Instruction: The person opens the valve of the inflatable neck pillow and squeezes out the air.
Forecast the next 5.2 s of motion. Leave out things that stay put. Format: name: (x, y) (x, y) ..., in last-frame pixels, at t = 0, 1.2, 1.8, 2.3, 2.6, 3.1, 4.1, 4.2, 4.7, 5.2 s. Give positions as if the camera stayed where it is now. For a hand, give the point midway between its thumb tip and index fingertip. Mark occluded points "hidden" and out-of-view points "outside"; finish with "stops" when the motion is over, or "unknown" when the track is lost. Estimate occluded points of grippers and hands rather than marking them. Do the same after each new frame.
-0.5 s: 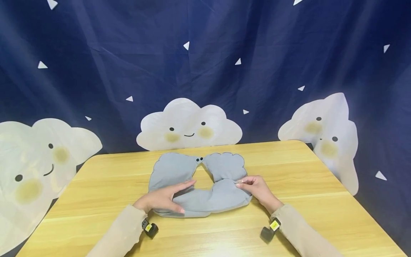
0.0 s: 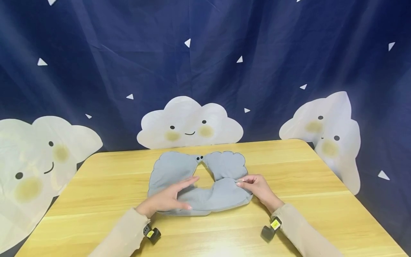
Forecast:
left hand: (194, 193) (206, 201) (209, 203) unknown

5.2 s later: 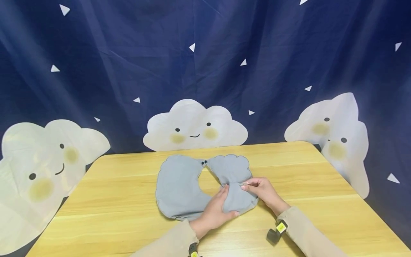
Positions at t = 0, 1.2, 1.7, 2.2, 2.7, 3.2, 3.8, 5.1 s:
left hand: (233, 200) (232, 200) (229, 194) (226, 168) (233, 157) (235, 160) (233, 162) (231, 163)

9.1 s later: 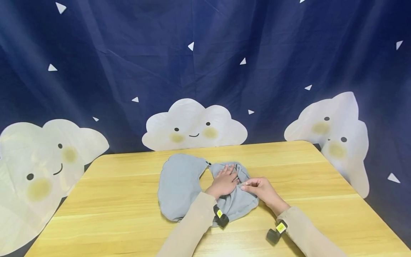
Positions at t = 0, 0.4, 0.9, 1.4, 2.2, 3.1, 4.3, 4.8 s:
left hand: (237, 176) (236, 173) (218, 164) (189, 160) (193, 170) (193, 176) stops

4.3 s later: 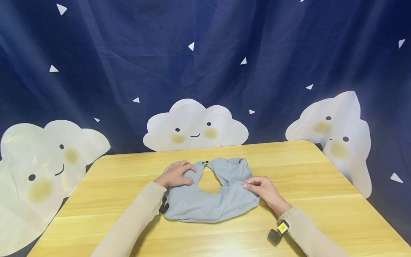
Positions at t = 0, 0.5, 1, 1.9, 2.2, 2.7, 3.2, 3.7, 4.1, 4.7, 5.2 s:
left hand: (193, 178) (192, 175) (185, 179) (189, 198) (193, 202) (195, 193) (198, 197) (201, 196) (204, 197) (205, 198) (219, 191)

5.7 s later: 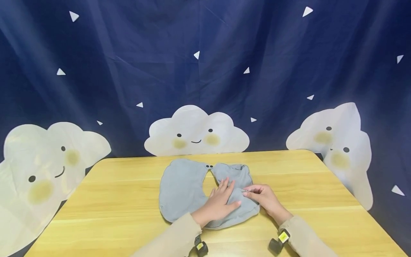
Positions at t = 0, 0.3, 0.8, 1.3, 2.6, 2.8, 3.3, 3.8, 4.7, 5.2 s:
left hand: (237, 191) (241, 187) (242, 190) (243, 194) (209, 188) (190, 183) (159, 179) (154, 182) (158, 188) (158, 189)
right hand: (243, 193) (243, 193) (242, 194) (242, 196) (249, 187) (252, 181) (255, 177) (251, 180) (250, 183) (253, 181)

